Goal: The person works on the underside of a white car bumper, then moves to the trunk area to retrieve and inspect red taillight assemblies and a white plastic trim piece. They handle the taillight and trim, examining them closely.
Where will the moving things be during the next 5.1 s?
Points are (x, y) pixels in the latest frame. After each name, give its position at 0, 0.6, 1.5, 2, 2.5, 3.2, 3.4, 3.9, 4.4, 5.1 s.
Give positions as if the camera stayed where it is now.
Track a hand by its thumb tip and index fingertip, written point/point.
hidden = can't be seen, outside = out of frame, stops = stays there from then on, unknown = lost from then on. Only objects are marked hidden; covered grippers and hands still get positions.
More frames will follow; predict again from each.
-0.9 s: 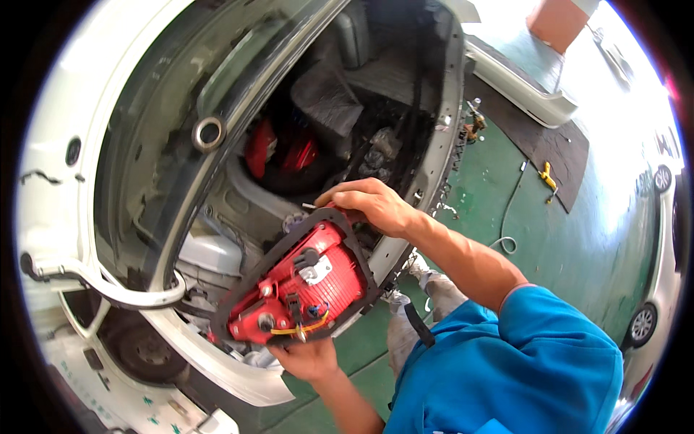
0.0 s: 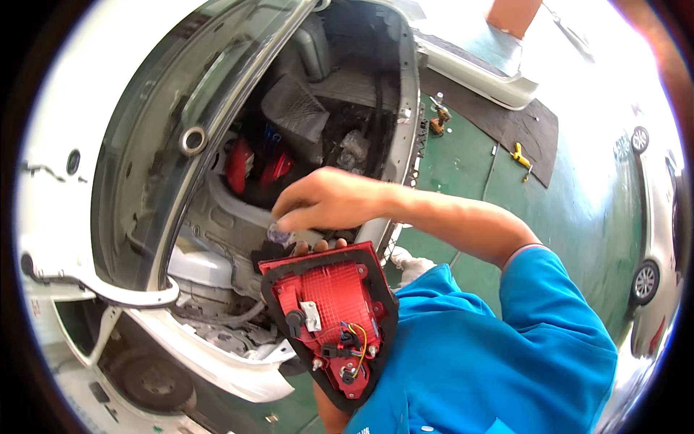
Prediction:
red taillight assembly with black foam gasket: (332, 317) (353, 316) (360, 314) (356, 316) (358, 318) (358, 324) (350, 327) (344, 323) stops
roll of tape with yellow edge: hidden (293, 281) (295, 275) (294, 275) (297, 276) (299, 271) (306, 266) hidden hidden hidden
left hand: (286, 278)/(310, 246) (288, 280)/(308, 254) (297, 276)/(314, 253) (290, 282)/(308, 253) (295, 283)/(311, 258) (302, 283)/(329, 258) (286, 295)/(319, 254) (281, 289)/(314, 250) stops
right hand: (285, 226)/(284, 216) (325, 266)/(300, 254) (328, 262)/(304, 258) (328, 267)/(303, 262) (329, 266)/(308, 262) (316, 253)/(310, 242) (360, 234)/(348, 219) (376, 254)/(367, 245) (374, 249)/(372, 246) (372, 253)/(375, 245)

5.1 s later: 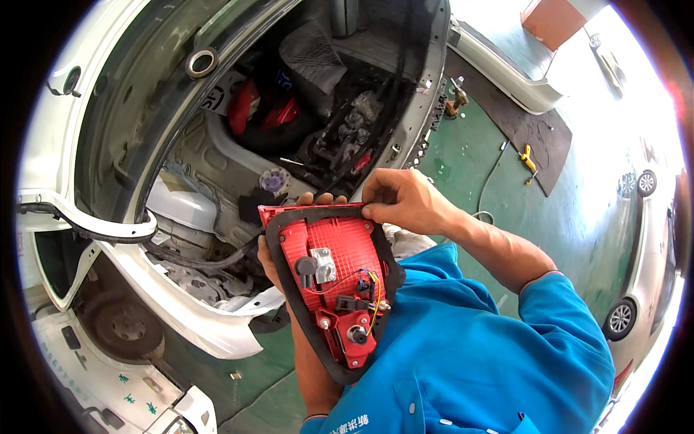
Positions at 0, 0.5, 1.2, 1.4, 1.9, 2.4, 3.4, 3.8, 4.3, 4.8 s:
red taillight assembly with black foam gasket: (332, 282) (324, 294) (331, 293) (331, 291) (336, 287) (343, 290) (338, 297) (340, 297) (336, 297) (332, 294)
left hand: (255, 238)/(305, 195) (274, 257)/(284, 220) (268, 243)/(302, 207) (267, 243)/(305, 205) (254, 254)/(300, 206) (262, 260)/(307, 216) (263, 255)/(307, 215) (261, 262)/(309, 213) (260, 254)/(303, 209) (273, 251)/(313, 210)
right hand: (369, 210)/(373, 202) (366, 230)/(353, 218) (339, 236)/(324, 227) (337, 233)/(324, 222) (331, 236)/(317, 225) (322, 225)/(318, 201) (349, 219)/(337, 204) (340, 230)/(343, 215) (329, 229)/(338, 217) (351, 218)/(345, 209)

